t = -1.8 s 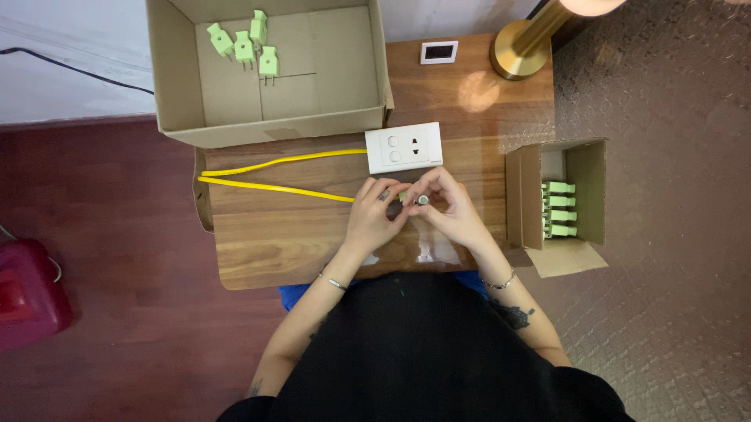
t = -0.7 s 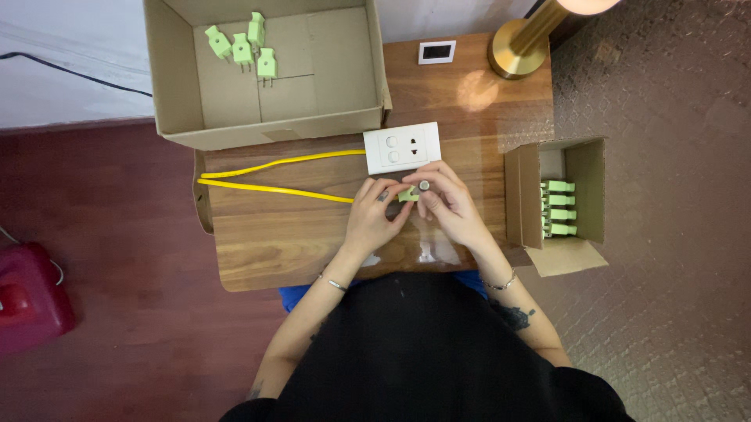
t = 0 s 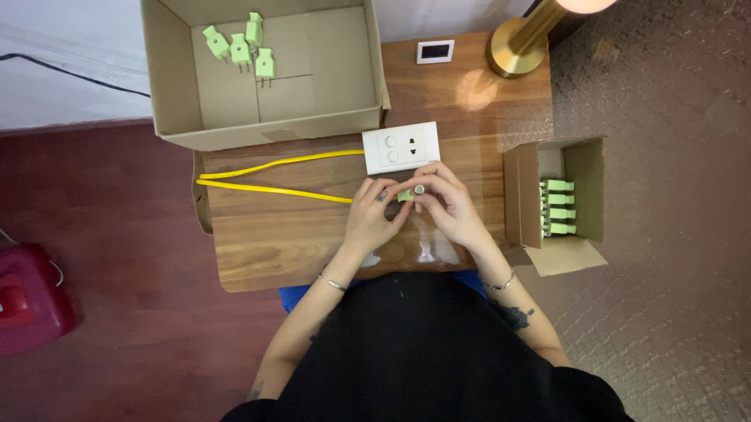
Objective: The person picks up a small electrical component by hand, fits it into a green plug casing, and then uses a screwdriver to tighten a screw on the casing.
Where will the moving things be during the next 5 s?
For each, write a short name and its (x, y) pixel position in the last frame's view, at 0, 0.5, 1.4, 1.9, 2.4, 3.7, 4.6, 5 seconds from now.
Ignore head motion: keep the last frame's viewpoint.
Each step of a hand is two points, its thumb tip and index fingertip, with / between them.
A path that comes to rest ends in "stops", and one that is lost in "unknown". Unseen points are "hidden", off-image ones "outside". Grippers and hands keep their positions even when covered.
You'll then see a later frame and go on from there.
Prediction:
clear tester screwdriver: (418, 190) (415, 196) (476, 174) (462, 156) stops
green plug casing cover: (405, 196) (403, 197) (411, 192) (412, 193) (411, 193) (410, 206) (422, 184) (419, 187)
metal plug prong: hidden hidden (427, 192) (428, 192) (428, 193) (427, 208) stops
metal plug prong: hidden hidden (426, 185) (427, 186) (426, 186) (427, 201) stops
left hand: (407, 202)/(405, 190) (408, 202)/(407, 189) (409, 203)/(408, 188) (408, 202)/(406, 186) (409, 202)/(407, 187) (390, 212)/(393, 208) stops
right hand: (416, 193)/(405, 186) (403, 203)/(409, 188) (464, 174)/(478, 171) (462, 169)/(471, 170) (444, 186)/(446, 183) (414, 215)/(413, 196) (426, 192)/(425, 175) (430, 194)/(423, 186)

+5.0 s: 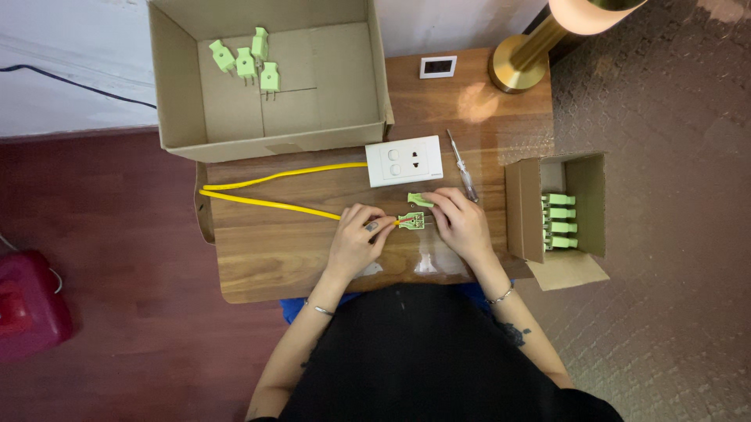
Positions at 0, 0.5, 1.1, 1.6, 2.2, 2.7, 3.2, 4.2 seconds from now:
left hand: (393, 224)/(394, 222) (393, 224)/(394, 222) (393, 223)/(395, 222) (393, 223)/(394, 222) (393, 224)/(394, 222) (392, 224)/(394, 221) (372, 234)/(391, 223) (374, 207)/(380, 207)
right hand: (431, 206)/(424, 199) (435, 201)/(426, 195) (435, 209)/(433, 206) (428, 217)/(428, 216) (437, 212)/(436, 209) (428, 226)/(429, 220) (435, 219)/(435, 215) (422, 227)/(423, 213)

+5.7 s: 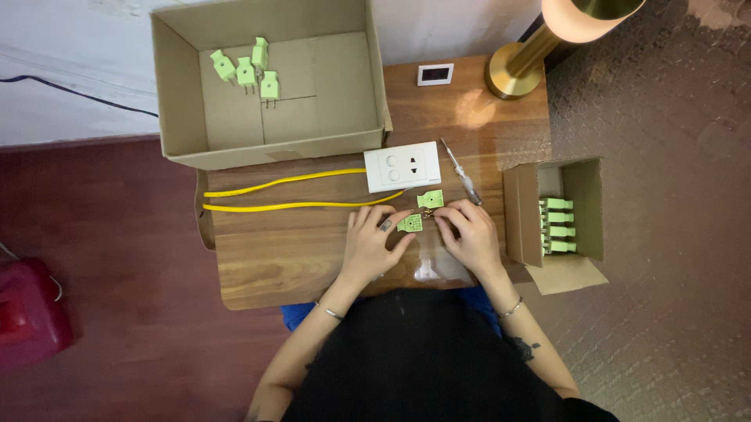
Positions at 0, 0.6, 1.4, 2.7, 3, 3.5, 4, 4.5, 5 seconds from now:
right hand: (438, 219)/(436, 215) (434, 221)/(433, 218) (426, 228)/(426, 226) (439, 215)/(439, 215) (429, 219)/(429, 219) (428, 219)/(429, 218) (437, 209)/(434, 201) (438, 213)/(439, 205) (451, 206)/(445, 195)

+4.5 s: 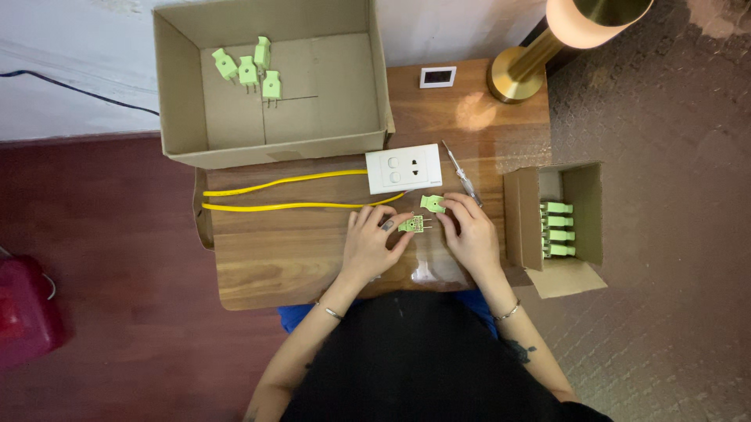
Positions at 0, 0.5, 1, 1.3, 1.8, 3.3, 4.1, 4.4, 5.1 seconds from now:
green plug casing cover: (433, 204) (439, 203) (434, 203) (434, 202) (417, 222) (413, 226) hidden hidden hidden
left hand: (410, 234)/(412, 217) (411, 235)/(411, 218) (411, 235)/(411, 218) (410, 236)/(411, 217) (406, 238)/(408, 205) (409, 233)/(411, 223) (397, 227)/(412, 214) (400, 221)/(411, 217) (391, 220)/(393, 214)
right hand: (438, 215)/(440, 207) (452, 208)/(446, 198) (440, 211)/(440, 195) (433, 214)/(440, 196) (418, 233)/(420, 212) (420, 233)/(420, 221) (419, 235)/(420, 216) stops

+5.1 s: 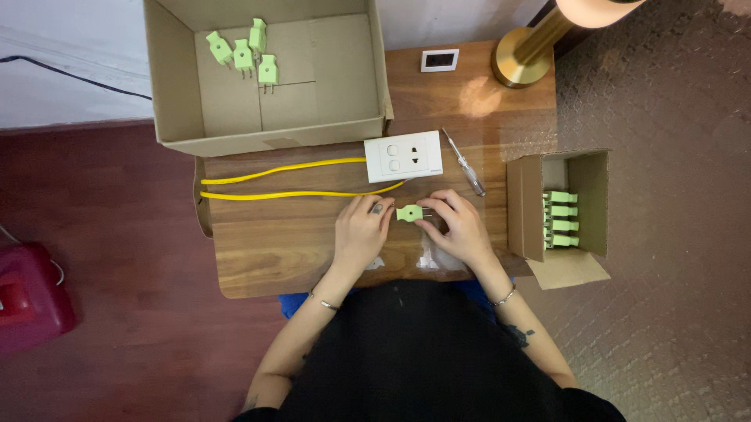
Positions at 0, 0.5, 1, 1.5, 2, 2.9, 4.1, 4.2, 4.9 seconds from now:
left hand: (391, 210)/(392, 203) (390, 209)/(390, 206) (409, 217)/(407, 214) (410, 219)/(408, 212) (409, 225)/(407, 218) stops
right hand: (418, 221)/(419, 204) (418, 221)/(420, 204) (420, 221)/(420, 204) (419, 220)/(419, 204) (417, 222)/(419, 204) (521, 279)/(513, 291) (503, 232)/(504, 229) (507, 234)/(507, 231) (484, 292)/(488, 295)

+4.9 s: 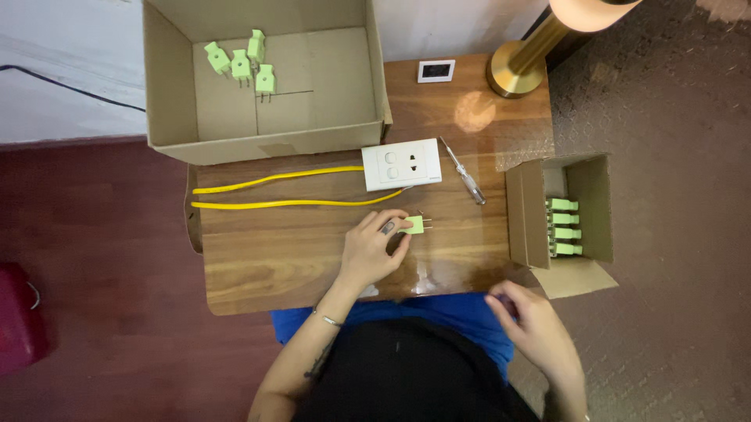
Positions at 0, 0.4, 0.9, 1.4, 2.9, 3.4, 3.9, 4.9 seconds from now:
clear tester screwdriver: (462, 171) (462, 171) (462, 171) (462, 171) (462, 171) (463, 171) (480, 201) (442, 233)
green plug casing base: (414, 224) (412, 229) (412, 231) (403, 208) stops
metal plug prong: (427, 219) (424, 212) (420, 203) (417, 195) stops
metal plug prong: (427, 226) (422, 215) (415, 202) (410, 191) stops
left hand: (406, 234)/(408, 229) (404, 241)/(410, 229) (393, 234)/(405, 229) (402, 222)/(401, 210) stops
right hand: (487, 302)/(491, 306) (420, 246)/(420, 221) (418, 244)/(418, 225) (428, 215)/(428, 207) (413, 213)/(420, 209) (465, 190)/(477, 189) (482, 209)/(491, 203) (451, 244)/(451, 237)

